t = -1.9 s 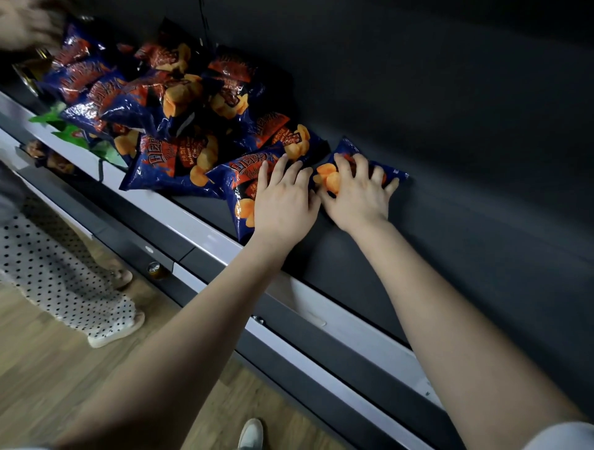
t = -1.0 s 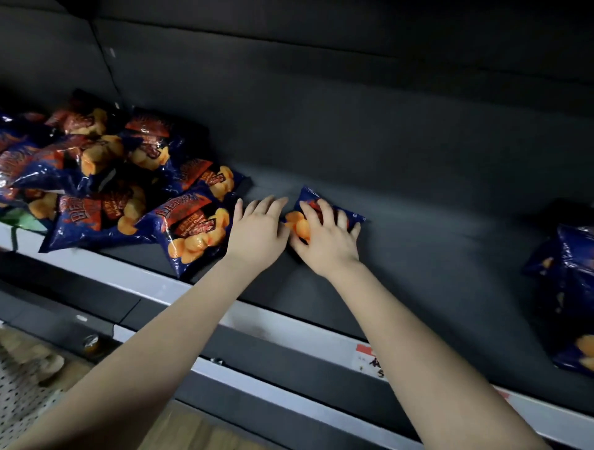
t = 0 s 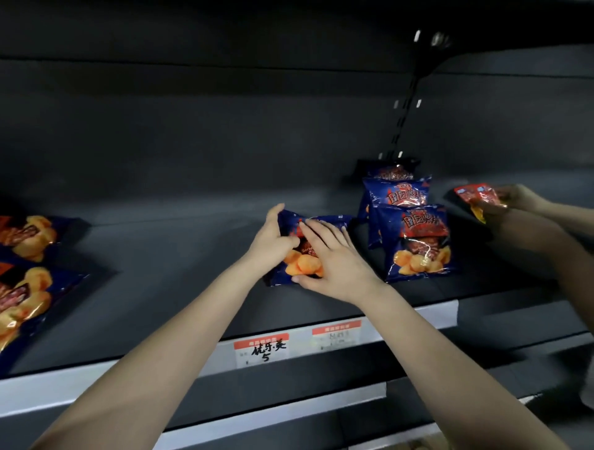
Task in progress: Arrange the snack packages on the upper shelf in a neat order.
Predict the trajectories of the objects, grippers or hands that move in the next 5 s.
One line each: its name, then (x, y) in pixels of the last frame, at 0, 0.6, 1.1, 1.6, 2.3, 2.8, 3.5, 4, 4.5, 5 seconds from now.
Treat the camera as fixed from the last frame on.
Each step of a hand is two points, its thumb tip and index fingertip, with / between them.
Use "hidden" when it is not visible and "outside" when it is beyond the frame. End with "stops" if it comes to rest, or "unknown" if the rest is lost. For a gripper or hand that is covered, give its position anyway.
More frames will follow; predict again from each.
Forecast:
blue chip bag: (309, 249) (333, 222) (325, 206) (327, 201) (327, 202) (327, 198) (328, 197) (321, 203) stops
left hand: (295, 240)/(284, 202) (307, 235)/(298, 184) (288, 237)/(276, 212) (287, 246)/(281, 229) (288, 246)/(280, 229) (289, 246)/(281, 229) (286, 245)/(280, 229) (279, 257)/(273, 224) (214, 255)/(213, 241) outside
right hand: (294, 274)/(300, 220) (305, 237)/(331, 192) (303, 222)/(323, 185) (307, 212)/(325, 183) (298, 213)/(326, 180) (298, 209)/(330, 174) (296, 209)/(331, 175) (257, 225)/(256, 213) (211, 223)/(204, 214) (33, 279)/(31, 257)

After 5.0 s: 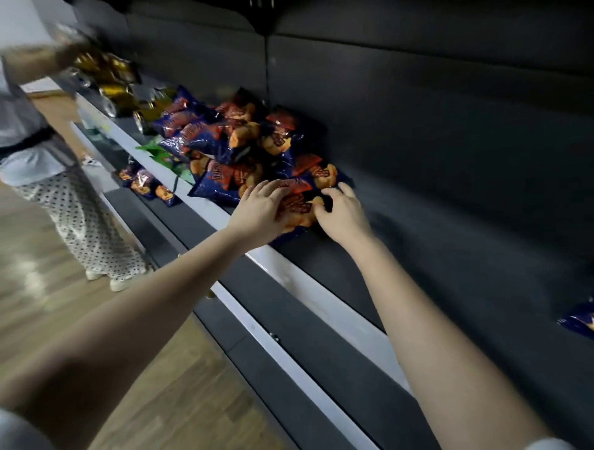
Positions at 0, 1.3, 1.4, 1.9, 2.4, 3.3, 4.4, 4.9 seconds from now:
blue chip bag: (292, 209) (334, 207) (372, 208) (587, 292) outside outside outside outside
left hand: (288, 209)/(290, 183) (277, 210)/(291, 173) (304, 210)/(317, 173) (466, 281)/(486, 255) (539, 328)/(548, 302) (539, 325)/(544, 300) (482, 283)/(484, 264) (301, 207)/(305, 193)
right hand: (317, 203)/(322, 189) (318, 210)/(336, 177) (352, 210)/(374, 178) (547, 282)/outside outside (568, 325)/outside (519, 242)/(555, 222) (313, 190)/(328, 175)

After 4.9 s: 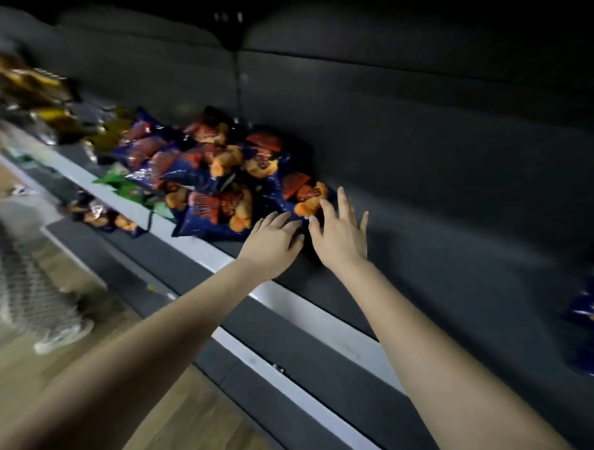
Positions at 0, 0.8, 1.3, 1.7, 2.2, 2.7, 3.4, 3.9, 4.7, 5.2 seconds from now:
blue chip bag: (206, 165) (194, 161) (203, 169) (208, 168) (261, 152) (433, 240) outside outside outside outside
left hand: (302, 235)/(301, 218) (168, 219)/(176, 212) (191, 218)/(198, 208) (195, 214)/(208, 215) (257, 184)/(256, 177) (420, 243)/(420, 225) (573, 344)/(557, 308) (561, 352)/(550, 316) (564, 358)/(558, 325) (541, 327)/(532, 297)
right hand: (313, 215)/(323, 197) (177, 184)/(181, 135) (198, 192)/(199, 155) (207, 188)/(211, 157) (262, 183)/(280, 152) (401, 264)/(469, 225) outside outside outside outside

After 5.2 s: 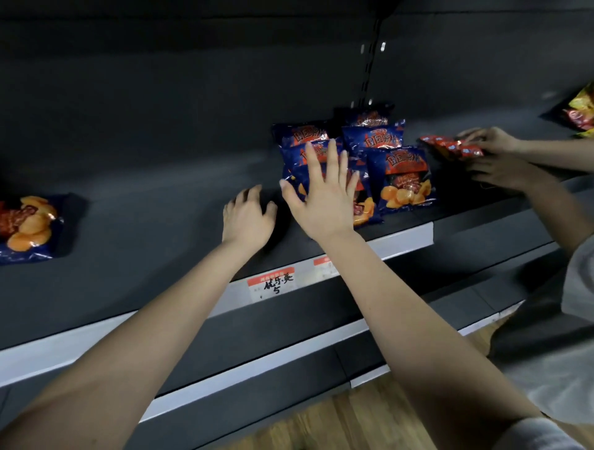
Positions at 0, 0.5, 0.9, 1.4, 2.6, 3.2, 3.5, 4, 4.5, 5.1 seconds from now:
blue chip bag: outside outside outside outside outside (145, 216) (212, 205) (249, 193) (243, 164) (246, 164)
left hand: (268, 203)/(258, 187) (119, 244)/(115, 239) outside outside outside (104, 199)/(105, 208) (167, 184)/(180, 193) (214, 212)/(210, 204) (210, 208)/(207, 199) (216, 210)/(209, 198)
right hand: (283, 181)/(309, 142) (108, 221)/(117, 181) outside outside outside (117, 241)/(143, 176) (195, 226)/(213, 168) (229, 205)/(246, 166) (229, 173)/(241, 147) (213, 187)/(243, 143)

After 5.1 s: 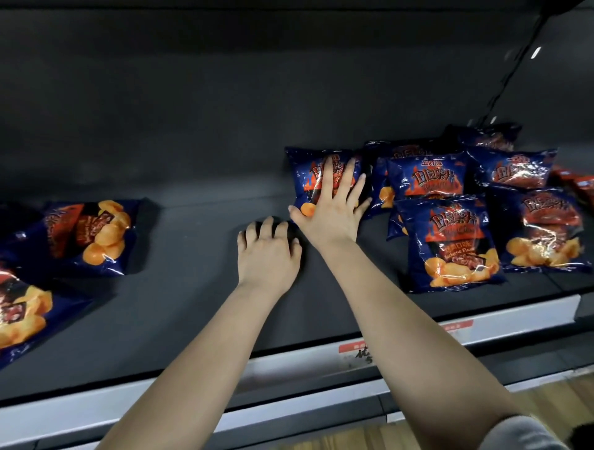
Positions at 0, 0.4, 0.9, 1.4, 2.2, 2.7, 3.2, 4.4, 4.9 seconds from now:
blue chip bag: (17, 311) (17, 311) (17, 311) (17, 311) (17, 311) (17, 311) (17, 311) outside outside
left hand: (294, 237)/(283, 219) (294, 239)/(283, 219) (294, 238)/(283, 219) (294, 237)/(283, 218) (277, 234)/(268, 228) (166, 251)/(168, 264) outside outside outside
right hand: (289, 206)/(331, 159) (292, 211)/(329, 160) (289, 212)/(331, 160) (288, 212)/(331, 159) (275, 198)/(301, 145) (193, 219)/(203, 174) outside outside outside

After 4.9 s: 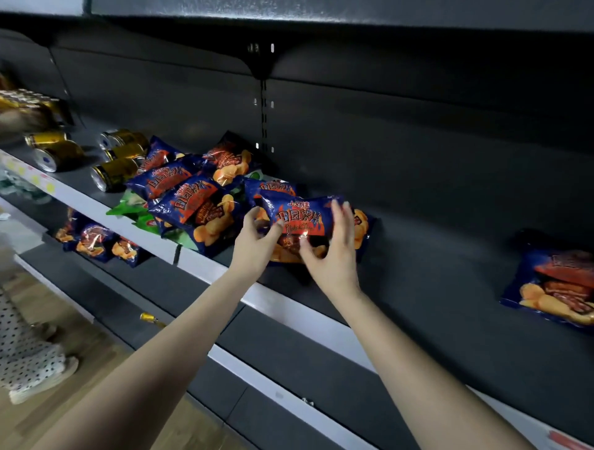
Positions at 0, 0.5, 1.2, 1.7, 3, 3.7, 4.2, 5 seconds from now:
blue chip bag: (300, 229) (386, 253) (551, 328) (563, 333) (573, 316) (570, 311) (570, 306) (566, 308)
left hand: (281, 218)/(260, 205) (375, 216)/(378, 225) (535, 282)/(533, 276) (532, 291)/(544, 283) (496, 304)/(495, 289) stops
right hand: (303, 237)/(333, 200) (392, 249)/(415, 222) (514, 316)/outside (533, 317)/outside (547, 302)/(591, 285) (542, 292)/outside (542, 290)/(585, 279) (537, 297)/(584, 278)

